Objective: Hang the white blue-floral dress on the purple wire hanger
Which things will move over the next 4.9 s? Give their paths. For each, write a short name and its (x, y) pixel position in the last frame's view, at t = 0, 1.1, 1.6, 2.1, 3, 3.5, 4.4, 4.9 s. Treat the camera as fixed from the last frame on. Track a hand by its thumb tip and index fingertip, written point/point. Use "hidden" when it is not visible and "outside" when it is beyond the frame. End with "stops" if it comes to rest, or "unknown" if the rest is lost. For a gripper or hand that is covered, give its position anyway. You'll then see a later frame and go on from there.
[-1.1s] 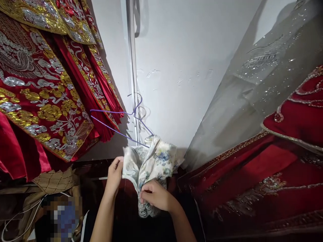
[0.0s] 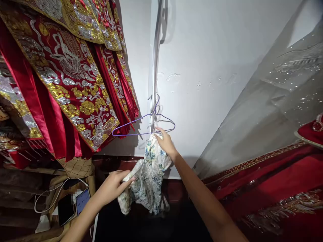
white blue-floral dress: (150, 176) (162, 169) (164, 166) (158, 160) (186, 173) (143, 195) (155, 161) (153, 149)
purple wire hanger: (149, 122) (149, 122) (149, 122) (149, 122) (168, 129) (149, 160) (153, 125) (151, 122)
left hand: (133, 180)/(132, 185) (133, 130)/(139, 128) (131, 127)/(128, 125) (125, 130)/(125, 133) (143, 135)/(147, 134) (146, 170)/(134, 180) (152, 161)/(155, 156) (156, 174)/(159, 178)
right hand: (157, 135)/(155, 129) (193, 156)/(195, 131) (200, 145)/(198, 142) unknown

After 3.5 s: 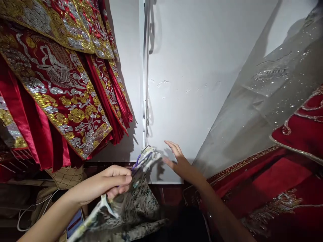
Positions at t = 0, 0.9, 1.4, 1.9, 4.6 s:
white blue-floral dress: (130, 205) (147, 167) (145, 155) (143, 153) (148, 202)
purple wire hanger: (135, 168) (142, 131) (143, 128) stops
left hand: (134, 178)/(122, 189) (144, 167)/(147, 163) (148, 181)/(152, 184) (155, 176)/(147, 176) (142, 175)/(150, 165)
right hand: (165, 160)/(164, 145) (179, 133)/(174, 136) (147, 145)/(142, 135) (151, 183)/(150, 183) (150, 184)/(145, 192)

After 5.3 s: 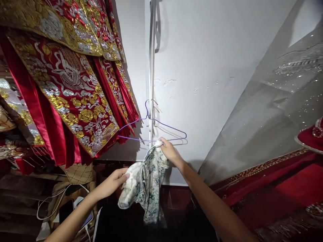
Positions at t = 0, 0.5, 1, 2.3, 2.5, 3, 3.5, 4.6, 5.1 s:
white blue-floral dress: (148, 180) (150, 168) (154, 168) (160, 160) (157, 153) (131, 197) (150, 165) (144, 163) (146, 163)
purple wire hanger: (150, 128) (150, 128) (150, 128) (150, 128) (139, 121) (117, 167) (165, 128) (151, 128) (151, 128)
left hand: (132, 176)/(136, 180) (120, 143)/(122, 143) (123, 135)/(128, 134) (127, 131)/(126, 136) (129, 131)/(123, 137) (141, 137)/(147, 149) (116, 157)/(134, 159) (142, 186)/(138, 178) (136, 183)/(123, 174)
right hand: (160, 145)/(157, 143) (169, 147)/(171, 150) (185, 139)/(186, 125) (203, 130)/(183, 127) (209, 124)/(182, 123) (155, 175)/(155, 148) (185, 147)/(187, 129) (155, 171)/(156, 177) (162, 185)/(165, 192)

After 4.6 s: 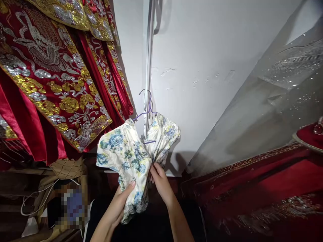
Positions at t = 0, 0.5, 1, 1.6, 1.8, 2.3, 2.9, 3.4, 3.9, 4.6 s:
white blue-floral dress: (137, 158) (140, 158) (153, 151) (142, 154) (142, 153) (141, 153) (150, 149) (165, 190) (148, 193) (138, 169)
left hand: (135, 181)/(131, 173) (129, 179)/(116, 169) (149, 180)/(151, 183) (135, 144)/(136, 134) (144, 134)/(146, 134) (142, 134)/(143, 133) (112, 154)/(114, 147) (165, 171)/(167, 172) unknown
right hand: (149, 166)/(150, 172) (156, 180)/(158, 187) (155, 163)/(153, 166) (149, 140)/(145, 144) (151, 138)/(150, 145) (144, 136)/(145, 143) (149, 175)/(146, 181) (172, 163)/(159, 167) (151, 177)/(152, 175) (167, 143)/(171, 147)

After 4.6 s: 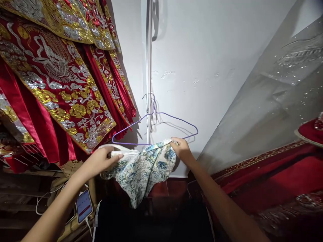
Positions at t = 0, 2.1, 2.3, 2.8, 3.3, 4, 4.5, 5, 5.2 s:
white blue-floral dress: (142, 168) (155, 160) (159, 151) (146, 192) (140, 180) (150, 150) (150, 151) (148, 146) (150, 151)
purple wire hanger: (155, 128) (155, 128) (154, 114) (136, 162) (130, 152) (136, 115) (145, 127) (145, 120) (145, 120)
left hand: (122, 155)/(120, 154) (125, 133)/(126, 133) (127, 121)/(128, 117) (143, 167)/(149, 171) (114, 137)/(115, 140) (145, 158)/(149, 157) (152, 170)/(155, 172) (155, 172)/(150, 162) (145, 147)/(137, 145)
right hand: (170, 142)/(174, 147) (194, 127)/(186, 129) (200, 123)/(192, 127) outside/(148, 225) (165, 146)/(164, 152) (169, 111)/(169, 119) (182, 126)/(178, 131) (146, 180)/(147, 178) (151, 171)/(151, 176)

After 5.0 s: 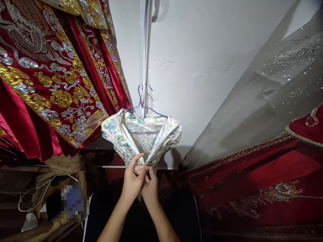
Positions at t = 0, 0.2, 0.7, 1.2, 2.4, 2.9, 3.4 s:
white blue-floral dress: (142, 141) (144, 146) (149, 149) (141, 149) (152, 154) (128, 166) (154, 191)
left hand: (149, 167)/(144, 156) (140, 142)/(131, 140) (151, 126)/(142, 123) (143, 133)/(137, 128) (119, 117)/(121, 118) (106, 146)/(110, 139) (151, 189)/(157, 185)
right hand: (140, 174)/(140, 173) (145, 166)/(145, 170) (161, 159)/(159, 153) (145, 128)/(143, 129) (188, 143)/(189, 143) (154, 158)/(154, 158) (145, 167)/(146, 166)

